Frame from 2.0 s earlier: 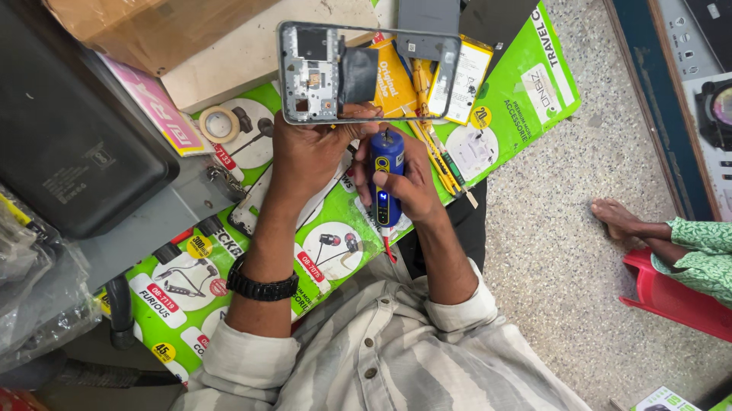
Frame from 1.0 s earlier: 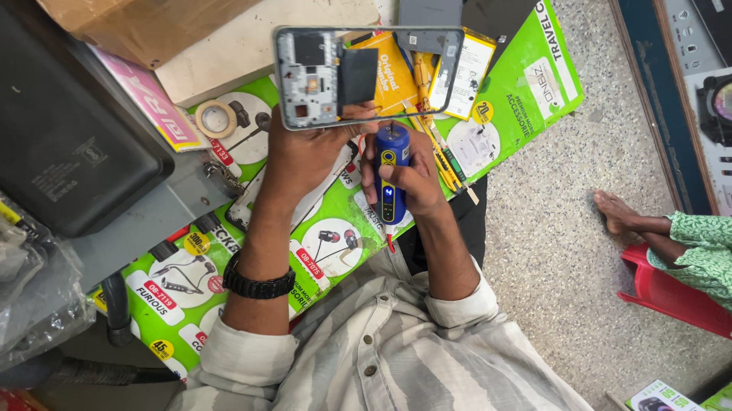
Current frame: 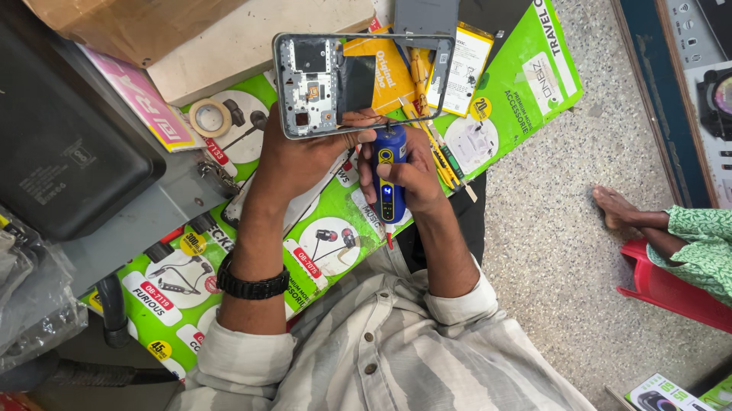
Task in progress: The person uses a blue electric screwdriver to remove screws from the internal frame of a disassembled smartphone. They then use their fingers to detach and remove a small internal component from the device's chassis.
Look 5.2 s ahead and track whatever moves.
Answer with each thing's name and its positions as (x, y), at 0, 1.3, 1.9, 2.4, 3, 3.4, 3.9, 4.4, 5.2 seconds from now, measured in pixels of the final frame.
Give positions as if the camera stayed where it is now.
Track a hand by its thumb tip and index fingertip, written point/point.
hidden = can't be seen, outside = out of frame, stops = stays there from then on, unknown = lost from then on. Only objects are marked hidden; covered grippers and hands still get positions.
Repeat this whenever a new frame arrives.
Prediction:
right hand: (386, 174)/(369, 157) (387, 168)/(372, 154) (387, 167)/(374, 149) (393, 164)/(378, 150) (390, 165)/(374, 150) (390, 167)/(376, 151) (393, 165)/(378, 147) (396, 163)/(380, 145) (383, 170)/(369, 153)

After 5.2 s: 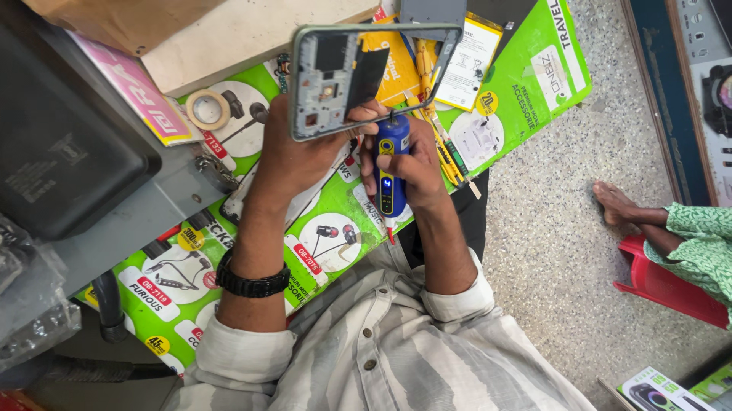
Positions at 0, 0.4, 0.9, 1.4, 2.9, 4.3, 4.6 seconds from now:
grey smartphone frame: (372, 75) (370, 77) (365, 71) (366, 75) (347, 83) (332, 75) (332, 69)
blue electric screwdriver: (391, 166) (391, 166) (399, 163) (395, 165) (387, 154) (397, 149) (402, 150)
left hand: (368, 124)/(368, 112) (369, 125)/(370, 113) (367, 123)/(365, 112) (364, 122)/(365, 110) (353, 129)/(353, 117) (345, 125)/(341, 112) (345, 123)/(340, 108)
right hand: (386, 165)/(372, 146) (384, 165)/(370, 147) (396, 158)/(380, 138) (390, 162)/(375, 143) (383, 151)/(371, 139) (396, 145)/(378, 128) (401, 143)/(384, 127)

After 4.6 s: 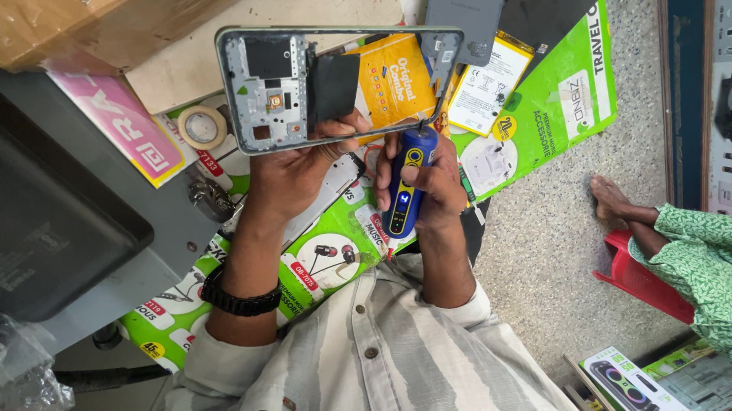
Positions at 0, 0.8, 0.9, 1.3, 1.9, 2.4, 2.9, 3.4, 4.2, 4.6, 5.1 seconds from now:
grey smartphone frame: (340, 86) (342, 79) (349, 82) (341, 90) (303, 114) (296, 89) (319, 94) (323, 108) stops
blue electric screwdriver: (411, 182) (441, 179) (441, 179) (439, 178) (416, 178) (406, 188) (395, 191) stops
left hand: (350, 147)/(347, 133) (350, 148)/(343, 134) (356, 150)/(349, 137) (374, 151)/(381, 164) (338, 121)/(332, 174) (339, 126)/(349, 172) (355, 129)/(360, 173) (364, 139)/(370, 175) stops
right hand: (411, 176)/(393, 151) (448, 153)/(453, 141) (441, 150)/(455, 139) (428, 154)/(451, 143) (401, 169)/(413, 136) (386, 187)/(393, 153) (382, 188)/(378, 164) stops

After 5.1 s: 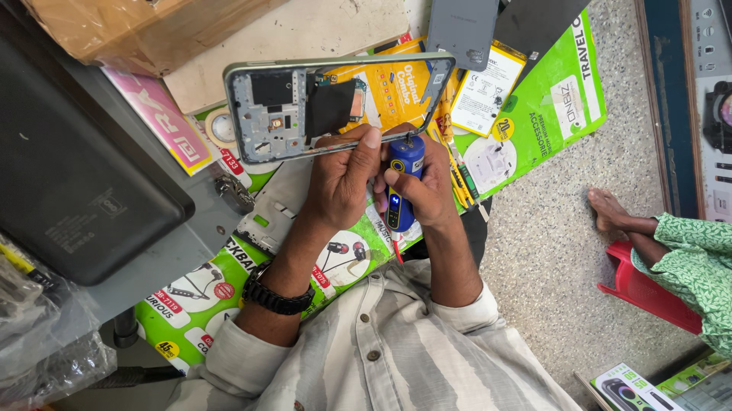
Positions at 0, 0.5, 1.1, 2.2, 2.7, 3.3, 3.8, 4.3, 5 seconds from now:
left hand: (372, 134)/(375, 171) (369, 130)/(367, 170) (371, 132)/(373, 171) (366, 130)/(366, 170) (364, 131)/(365, 168) (367, 129)/(364, 170) (371, 132)/(371, 172) (358, 128)/(357, 171) (367, 130)/(369, 171)

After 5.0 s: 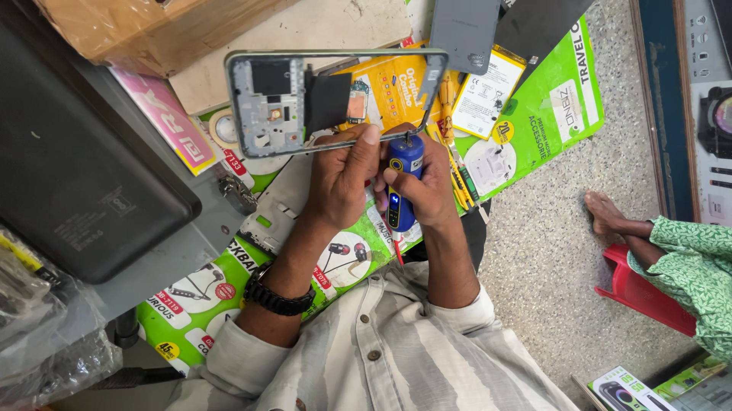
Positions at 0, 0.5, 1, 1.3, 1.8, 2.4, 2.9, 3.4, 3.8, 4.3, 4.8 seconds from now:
grey smartphone frame: (333, 99) (323, 96) (303, 88) (316, 90) (323, 103) (322, 99) (329, 103) (318, 92) (318, 98) (280, 92) (319, 92)
blue electric screwdriver: (404, 182) (407, 182) (407, 183) (403, 184) (403, 183) (405, 183) (405, 183) (406, 183) (406, 183) (422, 175) (405, 185)
left hand: (369, 131)/(370, 172) (357, 129)/(352, 172) (343, 126)/(341, 168) (354, 128)/(349, 171) (360, 131)/(355, 173) (356, 131)/(351, 173) (361, 133)/(357, 175) (357, 130)/(352, 176) (359, 134)/(353, 176) (326, 132)/(326, 176) (357, 130)/(351, 171)
right hand: (389, 176)/(386, 159) (397, 174)/(393, 151) (394, 179)/(391, 158) (389, 182)/(385, 161) (390, 179)/(385, 160) (393, 179)/(387, 160) (393, 179)/(387, 160) (395, 177)/(389, 158) (394, 178)/(387, 157) (420, 161)/(411, 142) (393, 183)/(388, 161)

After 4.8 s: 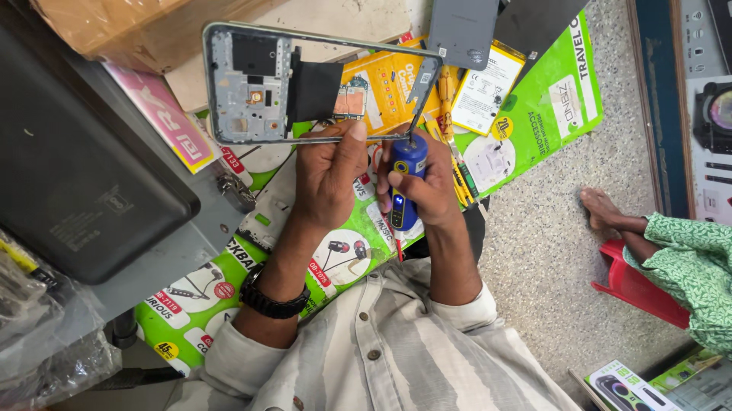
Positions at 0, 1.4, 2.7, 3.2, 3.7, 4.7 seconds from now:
grey smartphone frame: (319, 87) (320, 86) (326, 90) (328, 99) (333, 117) (337, 110)
left hand: (357, 126)/(351, 167) (355, 127)/(350, 170) (359, 128)/(355, 172) (364, 127)/(365, 179) (366, 130)/(374, 167) (363, 127)/(368, 170)

